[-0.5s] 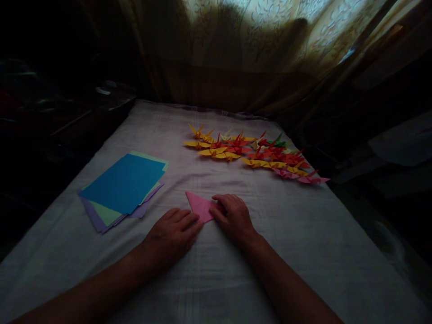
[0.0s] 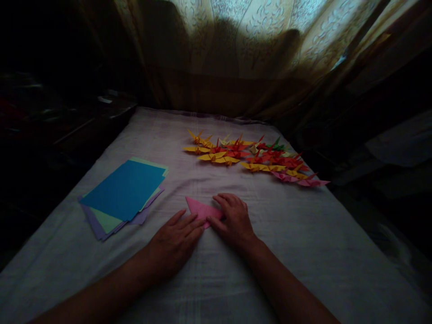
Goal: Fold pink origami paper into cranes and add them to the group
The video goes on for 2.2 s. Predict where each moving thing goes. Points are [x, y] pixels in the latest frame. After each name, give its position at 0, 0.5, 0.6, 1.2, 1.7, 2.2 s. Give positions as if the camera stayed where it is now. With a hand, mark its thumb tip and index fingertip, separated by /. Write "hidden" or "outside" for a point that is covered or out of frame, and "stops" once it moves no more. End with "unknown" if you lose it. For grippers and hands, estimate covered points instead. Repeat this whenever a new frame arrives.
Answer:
left hand: [195, 239]/[207, 229] [196, 238]/[207, 231] [196, 239]/[208, 230] [197, 239]/[208, 228] [197, 241]/[208, 228] [200, 222]/[197, 218]
right hand: [210, 215]/[214, 199] [226, 210]/[229, 195] [228, 208]/[228, 195] [212, 223]/[206, 205] [227, 225]/[224, 207] [222, 217]/[223, 217]

